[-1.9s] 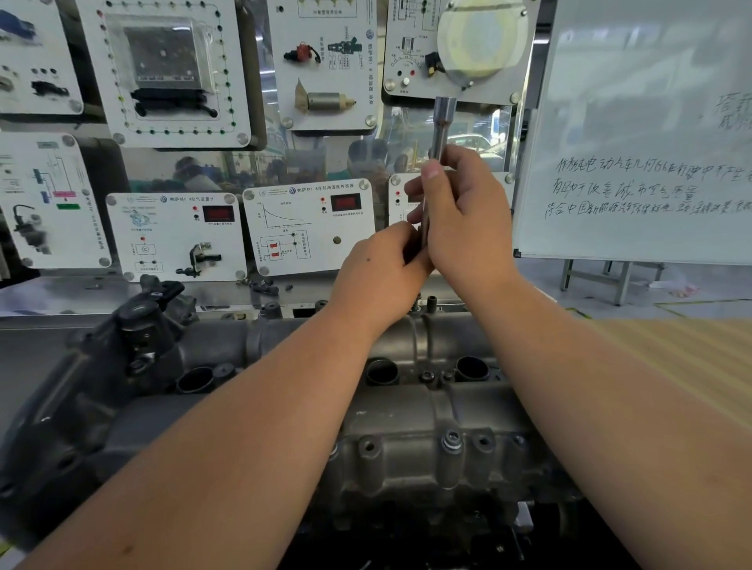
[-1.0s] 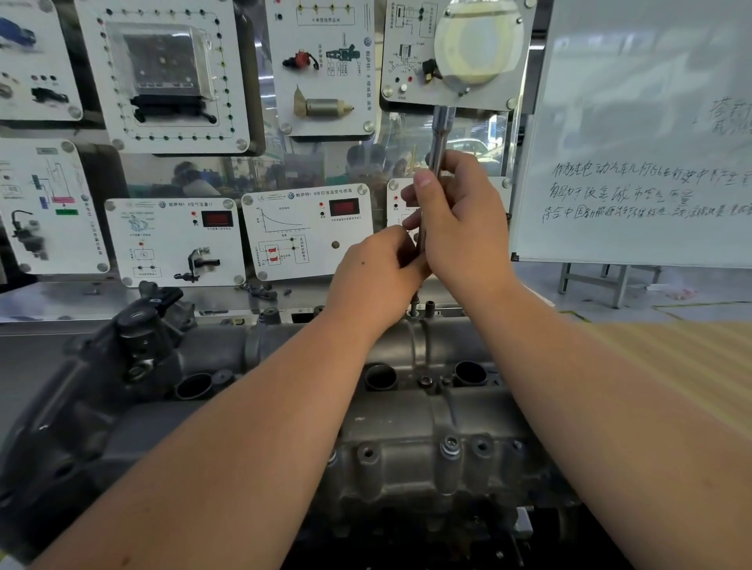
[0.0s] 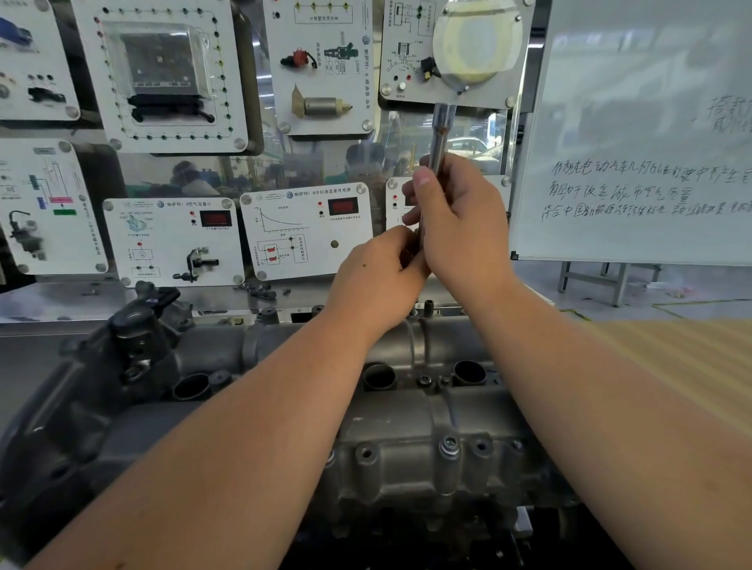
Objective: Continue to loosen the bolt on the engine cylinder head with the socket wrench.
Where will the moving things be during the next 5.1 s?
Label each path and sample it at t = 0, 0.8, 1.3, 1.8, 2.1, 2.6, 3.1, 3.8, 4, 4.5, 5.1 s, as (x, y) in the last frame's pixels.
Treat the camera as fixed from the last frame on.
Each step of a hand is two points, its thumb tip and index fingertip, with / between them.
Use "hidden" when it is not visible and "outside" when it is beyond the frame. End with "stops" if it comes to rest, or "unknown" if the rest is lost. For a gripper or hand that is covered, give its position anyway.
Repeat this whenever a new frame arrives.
right hand: (422, 166)/(414, 173) (413, 170)/(423, 157) (418, 169)/(415, 164) (419, 172)/(407, 175) (420, 167)/(430, 135) (413, 170)/(423, 149) (417, 169)/(409, 173) (418, 168)/(413, 161) (415, 171)/(416, 169) (417, 172)/(411, 184) (424, 170)/(410, 175)

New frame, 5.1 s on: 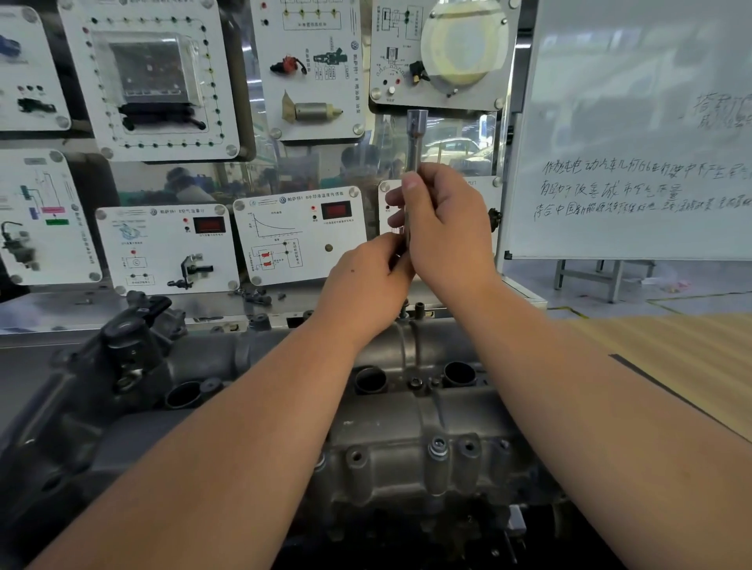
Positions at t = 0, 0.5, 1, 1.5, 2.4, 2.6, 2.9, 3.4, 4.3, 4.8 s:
right hand: (410, 175)/(397, 180) (408, 175)/(397, 180) (399, 176)/(406, 163) (395, 178)/(401, 171) (399, 179)/(405, 167) (413, 176)/(396, 195) (406, 179)/(400, 177) (405, 178)/(395, 198) (400, 178)/(401, 169) (405, 171)/(398, 173)

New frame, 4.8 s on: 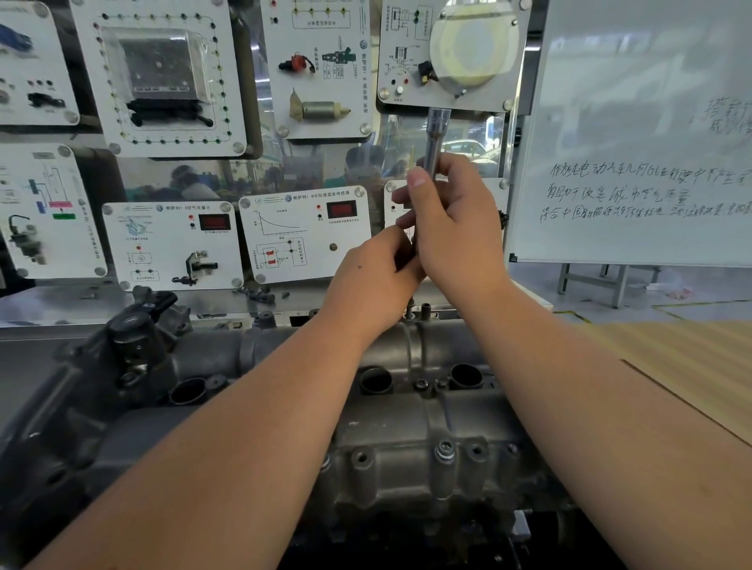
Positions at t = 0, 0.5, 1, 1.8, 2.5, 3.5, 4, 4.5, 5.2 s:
right hand: (414, 169)/(408, 172) (407, 178)/(410, 175) (409, 174)/(407, 188) (404, 176)/(400, 194) (416, 173)/(404, 194) (418, 177)/(401, 193) (420, 171)/(416, 153) (407, 176)/(415, 156) (420, 174)/(406, 186)

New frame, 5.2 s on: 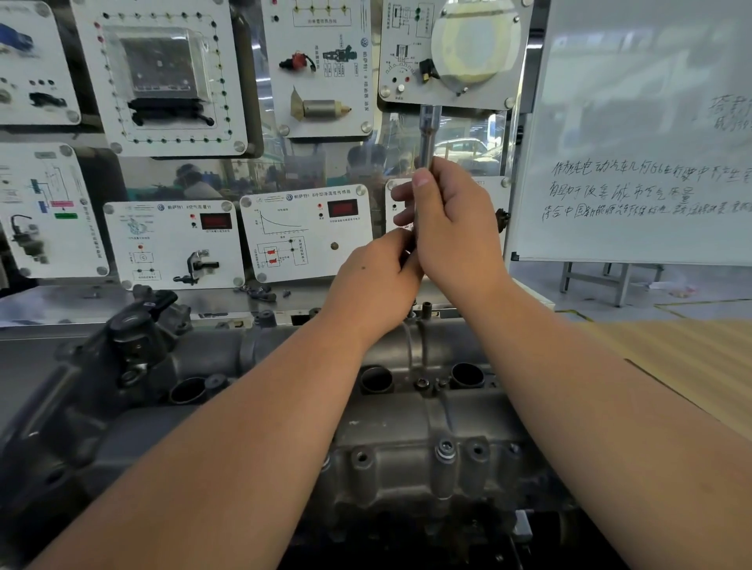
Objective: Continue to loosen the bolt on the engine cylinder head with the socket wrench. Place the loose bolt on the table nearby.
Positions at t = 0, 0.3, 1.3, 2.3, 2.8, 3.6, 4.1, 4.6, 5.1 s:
metal socket wrench: (419, 202) (417, 202) (422, 203) (419, 202) (418, 201) (338, 197) (351, 202) hidden hidden
long metal bolt: (410, 314) (410, 314) (410, 314) (410, 314) (410, 314) (409, 315) (409, 252) outside hidden
left hand: (420, 249)/(420, 265) (419, 252)/(413, 261) (420, 250)/(423, 263) (418, 257)/(416, 271) (415, 253)/(415, 274) (362, 205)/(370, 240) (370, 211)/(370, 253) (502, 245)/(485, 280) (685, 368)/(648, 391)
right hand: (421, 172)/(406, 184) (412, 172)/(408, 174) (426, 167)/(405, 184) (420, 171)/(402, 176) (413, 175)/(395, 203) (407, 305)/(404, 306) (418, 220)/(420, 223) outside unknown

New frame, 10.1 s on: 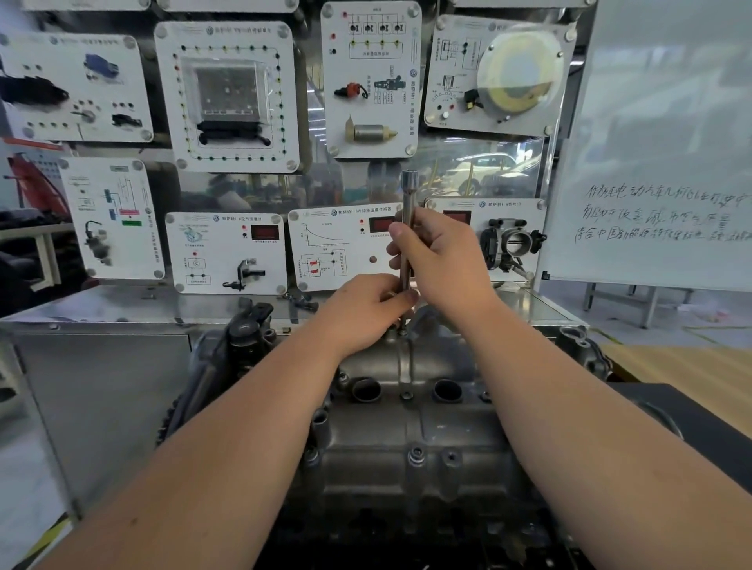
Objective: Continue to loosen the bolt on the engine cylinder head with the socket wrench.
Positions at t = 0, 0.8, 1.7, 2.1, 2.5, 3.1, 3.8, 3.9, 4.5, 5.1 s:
right hand: (397, 225)/(390, 231) (399, 230)/(393, 227) (399, 230)/(391, 229) (405, 232)/(396, 229) (403, 227)/(399, 232) (406, 227)/(396, 235) (394, 226)/(405, 210) (399, 223)/(409, 218) (397, 228)/(400, 227) (400, 231)/(399, 226)

